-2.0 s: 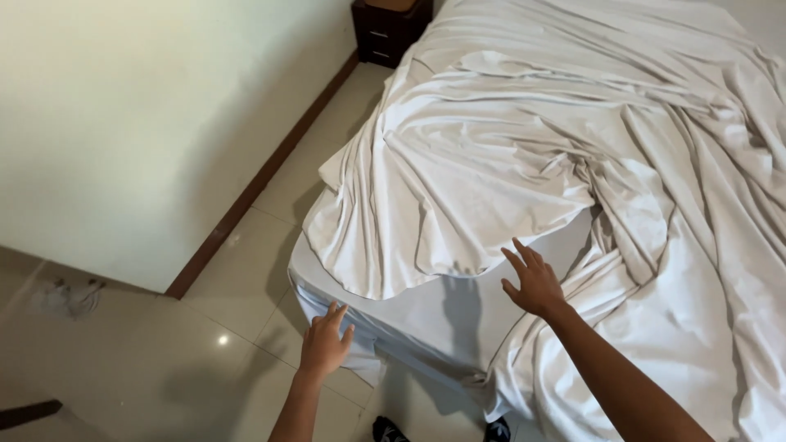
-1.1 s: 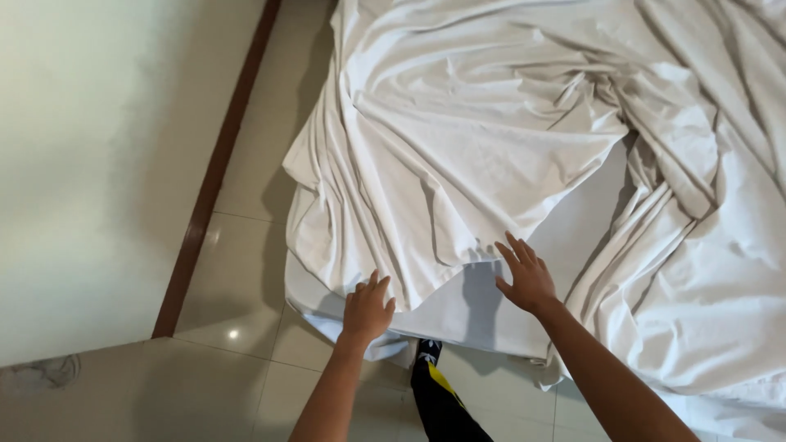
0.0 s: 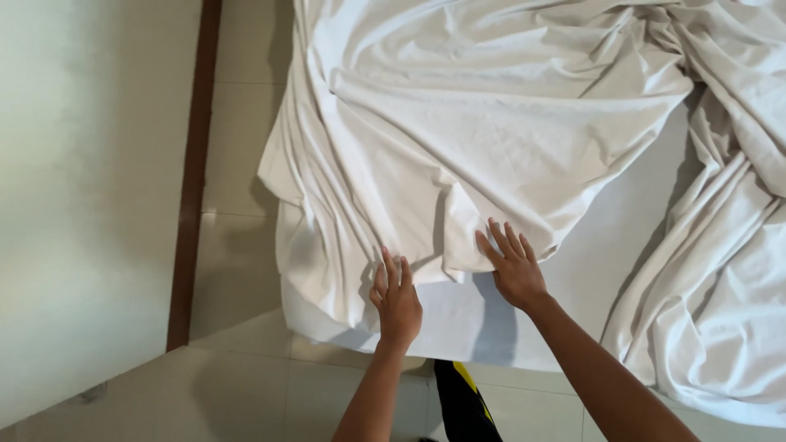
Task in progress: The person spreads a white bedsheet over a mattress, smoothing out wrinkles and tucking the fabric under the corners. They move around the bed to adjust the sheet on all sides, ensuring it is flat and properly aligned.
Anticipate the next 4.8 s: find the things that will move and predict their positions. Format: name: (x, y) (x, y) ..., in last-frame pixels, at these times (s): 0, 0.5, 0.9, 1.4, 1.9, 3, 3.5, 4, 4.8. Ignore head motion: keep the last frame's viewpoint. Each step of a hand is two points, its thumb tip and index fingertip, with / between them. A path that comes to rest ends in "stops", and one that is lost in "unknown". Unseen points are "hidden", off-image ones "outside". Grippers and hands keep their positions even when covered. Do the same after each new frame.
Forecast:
white bedsheet: (528, 110) (623, 63) (771, 13) outside outside outside outside outside outside
left hand: (407, 291)/(405, 259) (415, 319)/(414, 284) (420, 363)/(416, 325) (391, 395)/(386, 359) (348, 370)/(306, 323) (162, 199)/(152, 139) (232, 184)/(221, 96) (218, 125)/(254, 79) (253, 103)/(273, 62)
right hand: (505, 266)/(479, 233) (435, 328)/(427, 255) (453, 380)/(412, 307) (453, 362)/(391, 316) (370, 389)/(300, 345) (337, 178)/(292, 121) (307, 159)/(245, 74) (299, 143)/(236, 57) (289, 103)/(272, 51)

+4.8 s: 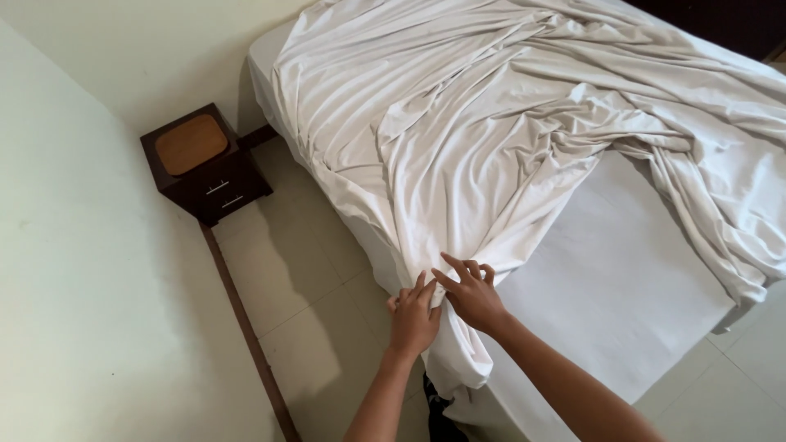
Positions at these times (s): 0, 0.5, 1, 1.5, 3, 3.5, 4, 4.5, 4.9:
white bedsheet: (516, 123) (474, 127) (449, 150) (438, 158) (425, 182) (415, 177) (411, 172) (391, 127) (401, 70)
left hand: (434, 307)/(433, 279) (419, 275)/(414, 259) (439, 285)/(407, 253) (438, 303)/(407, 263) (418, 292)/(408, 266) (408, 282)/(366, 268) (400, 278)/(371, 266) (340, 259)/(320, 235) (312, 198)/(302, 173)
right hand: (452, 295)/(433, 274) (437, 261)/(425, 245) (430, 268)/(420, 242) (435, 299)/(422, 256) (436, 291)/(417, 258) (405, 273)/(384, 245) (407, 272)/(382, 251) (363, 237)/(334, 214) (345, 183)/(317, 160)

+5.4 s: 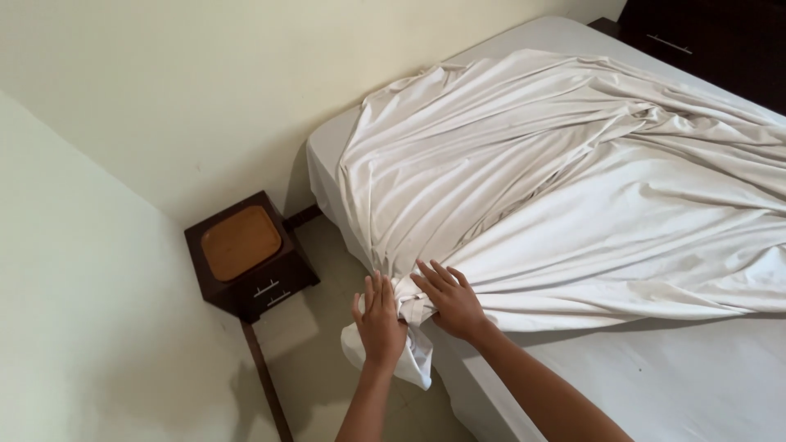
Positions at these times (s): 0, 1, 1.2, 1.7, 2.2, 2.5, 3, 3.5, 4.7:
white bedsheet: (559, 196) (510, 128) (502, 119) (495, 109) (487, 107) (489, 104) (489, 87) (493, 92) (626, 203)
left hand: (393, 309)/(385, 277) (365, 184)/(361, 164) (366, 166)/(364, 148) (366, 132)/(369, 115) (366, 117)/(373, 97) (370, 108)/(377, 87) (374, 92)/(382, 71) (383, 80)/(391, 63) (402, 107)/(411, 93)
right hand: (439, 310)/(412, 274) (393, 205)/(394, 169) (394, 189)/(396, 154) (391, 153)/(395, 125) (398, 138)/(399, 111) (405, 128)/(402, 102) (407, 109)/(405, 83) (406, 99)/(413, 74) (449, 145)/(465, 128)

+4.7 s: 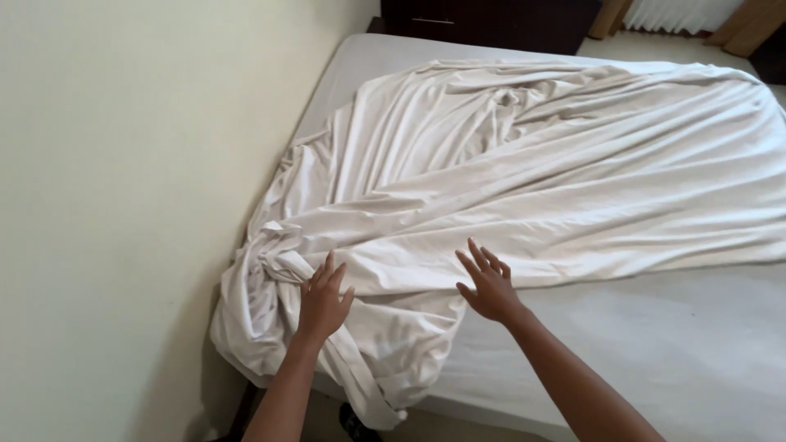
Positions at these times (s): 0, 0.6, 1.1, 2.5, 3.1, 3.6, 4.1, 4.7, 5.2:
left hand: (351, 291)/(344, 264) (419, 307)/(413, 278) (483, 294)/(472, 268) (608, 304)/(584, 280) (703, 343)/(671, 320) outside outside outside outside
right hand: (459, 286)/(458, 252) (580, 304)/(582, 267) (672, 290)/(676, 254) (721, 228)/(708, 197) (745, 231)/(725, 202) outside outside outside outside

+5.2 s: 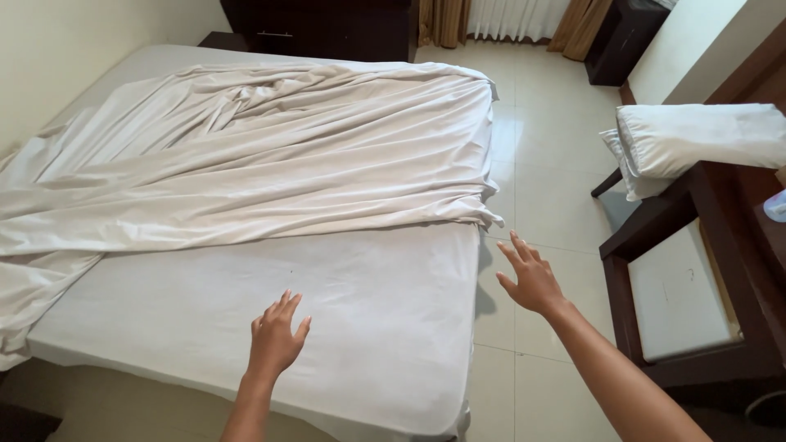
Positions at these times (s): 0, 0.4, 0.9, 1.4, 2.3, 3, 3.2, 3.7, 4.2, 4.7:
white bedsheet: (252, 160) (252, 160) (252, 160) (252, 160) (252, 160) (377, 194) (380, 192) (383, 193) (380, 194) (364, 186)
left hand: (307, 319)/(297, 296) (320, 290)/(313, 269) (368, 266)/(358, 250) (401, 279)/(388, 268) (416, 273)/(406, 260) (416, 256)/(413, 226) (414, 250)/(410, 222) (397, 241)/(401, 220) (398, 239)/(402, 221) (404, 251)/(406, 233)
right hand: (499, 276)/(500, 244) (500, 266)/(503, 236) (503, 226)/(499, 203) (488, 239)/(478, 223) (447, 252)/(436, 234) (433, 236)/(426, 222) (429, 250)/(425, 220) (436, 243)/(426, 227) (439, 240)/(427, 219) (437, 234)/(423, 221)

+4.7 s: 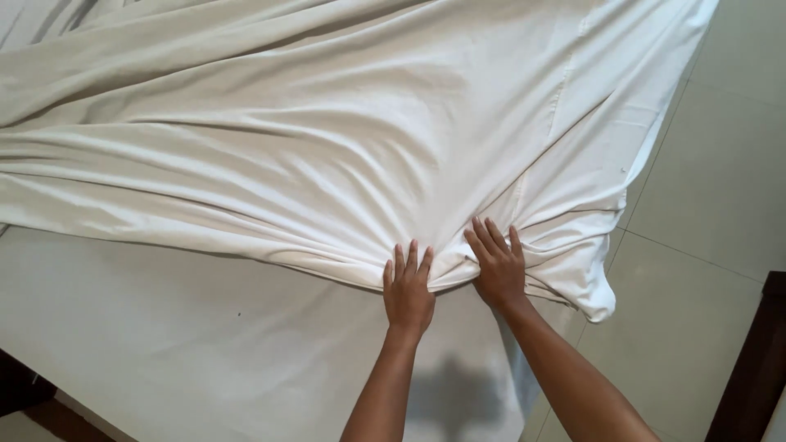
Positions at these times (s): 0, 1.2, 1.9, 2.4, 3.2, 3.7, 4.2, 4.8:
white bedsheet: (368, 135) (342, 109) (353, 114) (341, 140) (345, 226) (338, 242) (311, 263) (271, 299)
left hand: (417, 285)/(429, 249) (410, 297)/(422, 256) (413, 300)/(426, 264) (419, 316)/(429, 278) (459, 347)/(462, 324) (463, 360)/(467, 332) (435, 380)/(441, 351) (399, 416)/(409, 384)
right hand: (487, 258)/(468, 230) (488, 275)/(469, 240) (496, 295)/(474, 256) (503, 307)/(477, 272) (492, 369)/(474, 331) (488, 328)/(489, 303) (485, 366)/(464, 340) (459, 419)/(431, 379)

